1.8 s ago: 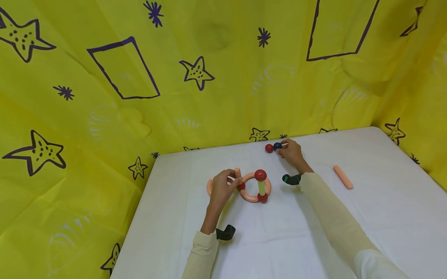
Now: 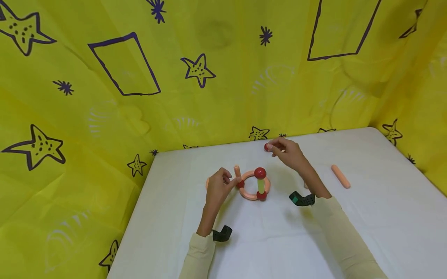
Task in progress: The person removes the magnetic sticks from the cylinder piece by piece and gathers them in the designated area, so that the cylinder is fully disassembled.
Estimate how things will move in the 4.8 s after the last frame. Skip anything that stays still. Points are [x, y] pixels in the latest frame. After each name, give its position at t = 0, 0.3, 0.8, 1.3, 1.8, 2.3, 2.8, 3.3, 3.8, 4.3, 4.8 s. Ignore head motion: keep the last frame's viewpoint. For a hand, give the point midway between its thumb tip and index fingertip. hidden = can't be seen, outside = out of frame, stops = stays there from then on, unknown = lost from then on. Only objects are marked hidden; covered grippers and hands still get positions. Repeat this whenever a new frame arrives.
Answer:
red magnetic ball: [260, 173] [260, 173] [260, 173] [260, 174] [261, 174] [262, 174] [263, 168] [271, 160] [277, 156] [275, 152] [275, 151]
left hand: [239, 179] [248, 185] [264, 184] [268, 185] stops
right hand: [271, 147] [264, 167] [263, 175] [262, 177] [263, 178] [264, 178] [265, 172] [272, 161] [279, 157] stops

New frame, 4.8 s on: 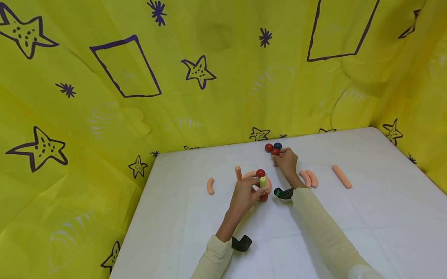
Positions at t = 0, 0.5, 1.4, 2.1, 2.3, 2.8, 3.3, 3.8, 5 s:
lime green straight magnetic stick: [263, 184] [262, 184] [262, 184] [262, 186] [262, 185] [263, 186] [269, 185] [273, 185] [273, 184]
left hand: [268, 188] [268, 188] [269, 188] [267, 190] [267, 193] [268, 199] stops
right hand: [280, 154] [281, 154] [287, 149] [261, 176] [262, 181] [265, 189] [268, 191] [272, 189] [272, 189]

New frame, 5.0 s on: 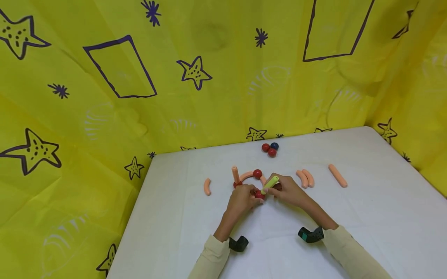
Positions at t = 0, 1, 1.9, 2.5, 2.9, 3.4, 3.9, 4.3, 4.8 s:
lime green straight magnetic stick: [270, 184] [270, 180] [273, 177] [282, 172] [303, 163] [334, 160] [343, 168] [343, 171] [341, 172]
right hand: [269, 189] [272, 184] [275, 178] [285, 171] [307, 161] [339, 158] [350, 167] [348, 170] [347, 172]

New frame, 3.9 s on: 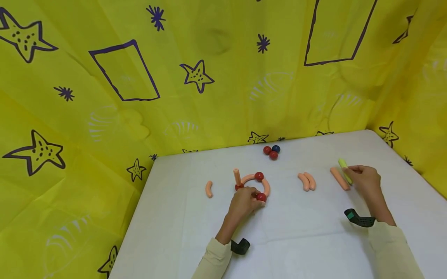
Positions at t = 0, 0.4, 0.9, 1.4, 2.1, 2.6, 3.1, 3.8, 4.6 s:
left hand: [266, 200] [266, 200] [266, 200] [266, 200] [262, 198] [246, 198] [242, 187] stops
right hand: [351, 169] [350, 173] [349, 174] [352, 172] [325, 150] [271, 161] [241, 173] [239, 180] [242, 182]

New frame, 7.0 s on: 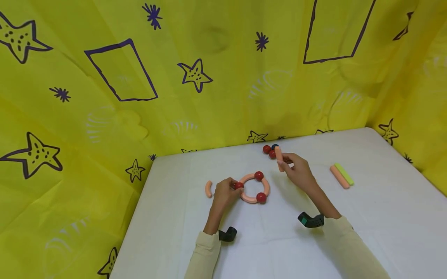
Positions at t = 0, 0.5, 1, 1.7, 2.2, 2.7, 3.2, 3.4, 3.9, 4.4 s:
peach straight magnetic stick: [279, 158] [316, 155] [348, 162] [348, 170] stops
left hand: [244, 187] [244, 188] [244, 188] [244, 188] [244, 187] [244, 188] [244, 188] [244, 187] [243, 183] [254, 196]
right hand: [283, 158] [321, 154] [354, 163] [356, 172] [356, 171] [357, 170] [346, 159] [321, 163] [272, 187] [262, 199]

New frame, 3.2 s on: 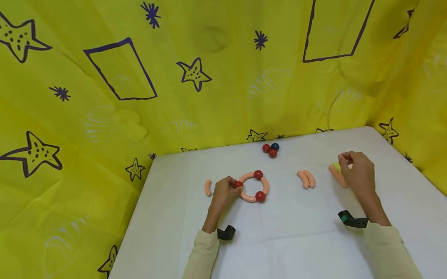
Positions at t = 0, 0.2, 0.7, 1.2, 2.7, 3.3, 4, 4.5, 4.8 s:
ring of curved peach sticks and red balls: [254, 187] [254, 187] [254, 187] [253, 187] [254, 188] [255, 188] [261, 192] [263, 197] [263, 197]
left hand: [243, 187] [243, 186] [242, 182] [253, 195] [256, 202] [251, 197] [248, 194] [249, 186] [251, 186]
right hand: [345, 159] [320, 162] [271, 186] [261, 198] [263, 199] [261, 177] [275, 187] [279, 195] [265, 183]

